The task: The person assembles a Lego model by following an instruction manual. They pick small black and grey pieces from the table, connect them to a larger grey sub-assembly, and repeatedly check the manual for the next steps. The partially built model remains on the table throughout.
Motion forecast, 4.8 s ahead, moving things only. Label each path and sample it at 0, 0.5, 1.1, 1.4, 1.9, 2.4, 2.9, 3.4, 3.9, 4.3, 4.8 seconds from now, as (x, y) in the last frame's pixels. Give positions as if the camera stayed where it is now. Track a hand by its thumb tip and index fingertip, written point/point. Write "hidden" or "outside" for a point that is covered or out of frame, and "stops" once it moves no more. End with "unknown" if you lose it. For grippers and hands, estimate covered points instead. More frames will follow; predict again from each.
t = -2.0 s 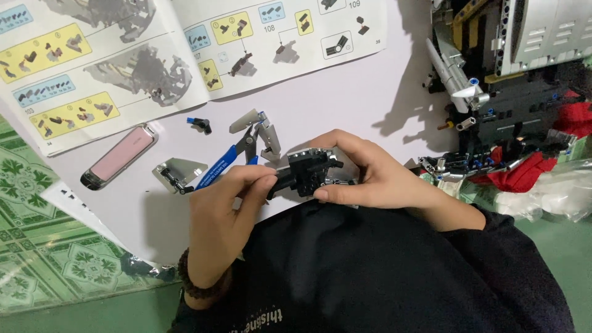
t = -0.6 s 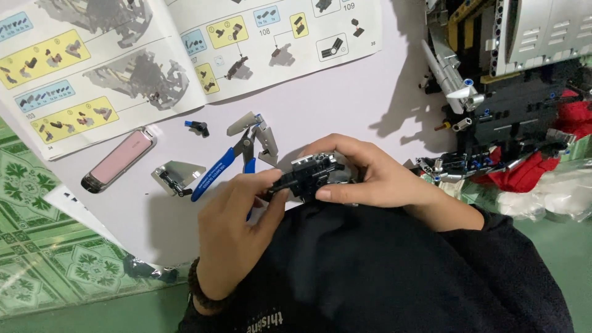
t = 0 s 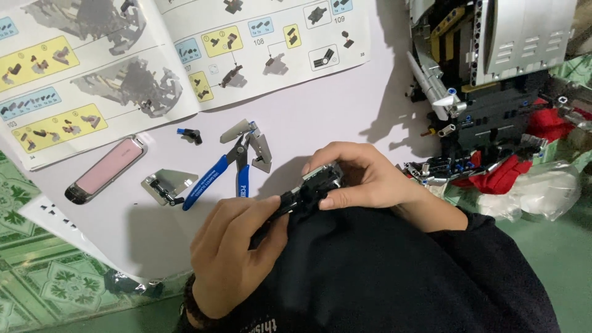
left hand: (284, 216)/(274, 198) (285, 206)/(278, 189) (288, 204)/(288, 181) (296, 204)/(295, 190) (309, 213)/(298, 208) (308, 211)/(307, 207) (308, 207)/(306, 201) (302, 211)/(308, 199) (306, 210)/(311, 199) (301, 195)/(294, 179) (295, 181)/(274, 157)
right hand: (325, 207)/(312, 173) (319, 206)/(305, 172) (318, 212)/(297, 172) (321, 211)/(303, 175) (317, 205)/(315, 183) (330, 200)/(317, 189) (324, 204)/(315, 188) (322, 204)/(313, 185) (323, 204)/(314, 184) (322, 196)/(309, 167) (319, 174)/(308, 158)

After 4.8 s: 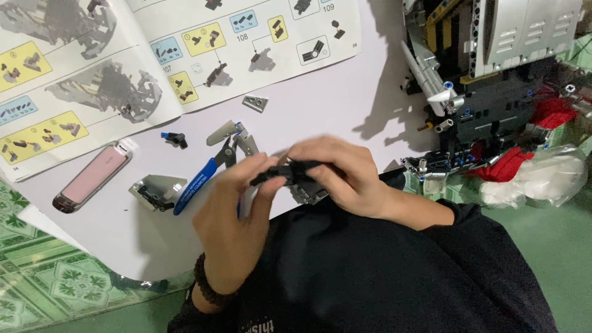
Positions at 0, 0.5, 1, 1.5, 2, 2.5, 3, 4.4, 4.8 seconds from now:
grey and black Lego sub-assembly: (296, 178) (298, 172) (296, 176) (291, 181) (291, 184) (297, 187) (296, 193) (302, 195) (303, 191)
left hand: (283, 179)/(259, 155) (275, 172)/(274, 158) (279, 182)/(276, 175) (284, 191)/(274, 171) (283, 197)/(272, 177) (289, 203)/(279, 181) (294, 201)/(281, 183) (292, 205)/(284, 181) (294, 199)/(284, 176)
right hand: (309, 170)/(296, 153) (301, 148)/(289, 131) (297, 158)/(282, 142) (302, 171)/(277, 157) (301, 188)/(287, 163) (303, 197)/(294, 173) (304, 192)/(297, 180) (314, 195)/(296, 185) (313, 191)/(296, 182)

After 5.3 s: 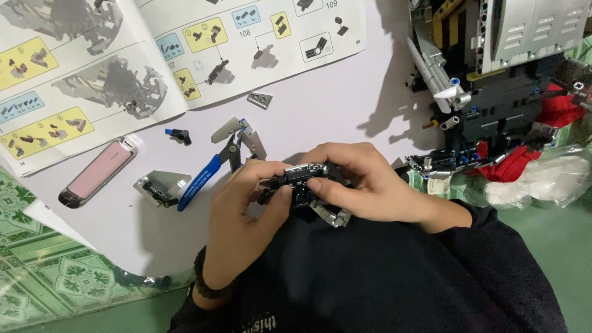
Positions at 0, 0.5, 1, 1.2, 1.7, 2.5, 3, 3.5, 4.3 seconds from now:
grey and black Lego sub-assembly: (305, 187) (311, 189) (317, 188) (317, 188) (315, 186) (331, 193) (324, 182) (307, 186) (306, 186)
small grey Lego wedge plate: (260, 99) (260, 99) (260, 99) (260, 99) (260, 99) (267, 109) (275, 153) hidden hidden
left hand: (289, 193)/(286, 173) (311, 222)/(295, 172) (292, 202)/(294, 170) (293, 193)/(293, 168) (244, 166)/(235, 138) (258, 118)/(261, 106) (270, 168)/(278, 147) (269, 198)/(284, 185) (290, 193)/(294, 185)
right hand: (314, 184)/(299, 178) (320, 183)/(306, 177) (319, 185)/(306, 183) (318, 184)/(304, 180) (324, 179)/(312, 175) (336, 194)/(324, 181) (331, 185)/(320, 170) (319, 193)/(308, 176) (314, 193)/(304, 178)

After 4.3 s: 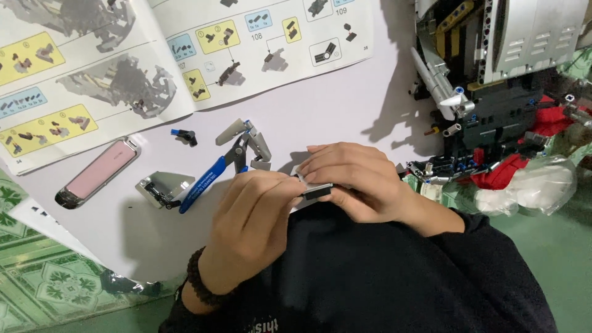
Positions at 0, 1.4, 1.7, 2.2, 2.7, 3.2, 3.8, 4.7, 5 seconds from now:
grey and black Lego sub-assembly: (313, 188) (333, 164) (331, 155) (333, 166) (343, 179) (342, 196) (323, 192) (320, 230) (319, 232)
blue-handled cutting pliers: (228, 163) (221, 172) (216, 179) (218, 188) stops
left hand: (297, 194)/(302, 186) (249, 182)/(249, 162) (255, 185)/(245, 172) (300, 212)/(278, 191) (298, 220)/(301, 207) (286, 198)/(285, 200) (291, 188)/(295, 200) (306, 240)/(311, 248) (304, 238)/(309, 255)
right hand: (319, 195)/(310, 180) (350, 156)/(338, 141) (351, 145)/(338, 127) (356, 155)/(340, 136) (364, 166)/(343, 146) (361, 185)/(339, 162) (332, 178)/(314, 167) (314, 236)/(317, 246) (311, 239)/(316, 246)

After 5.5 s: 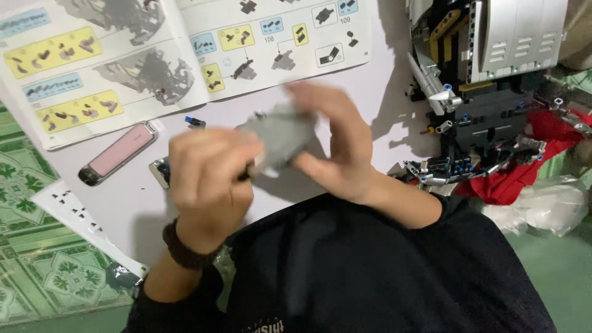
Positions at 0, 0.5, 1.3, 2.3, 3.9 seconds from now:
grey and black Lego sub-assembly: (280, 137) (255, 66) (86, 41) (128, 52) (265, 33)
left hand: (249, 148)/(253, 148) (246, 106)/(252, 105) (51, 121)/(22, 81) (102, 117)/(82, 78) outside
right hand: (283, 156)/(300, 99) (276, 116)/(267, 44) (54, 65)/outside (92, 86)/(61, 39) (518, 211)/(547, 199)

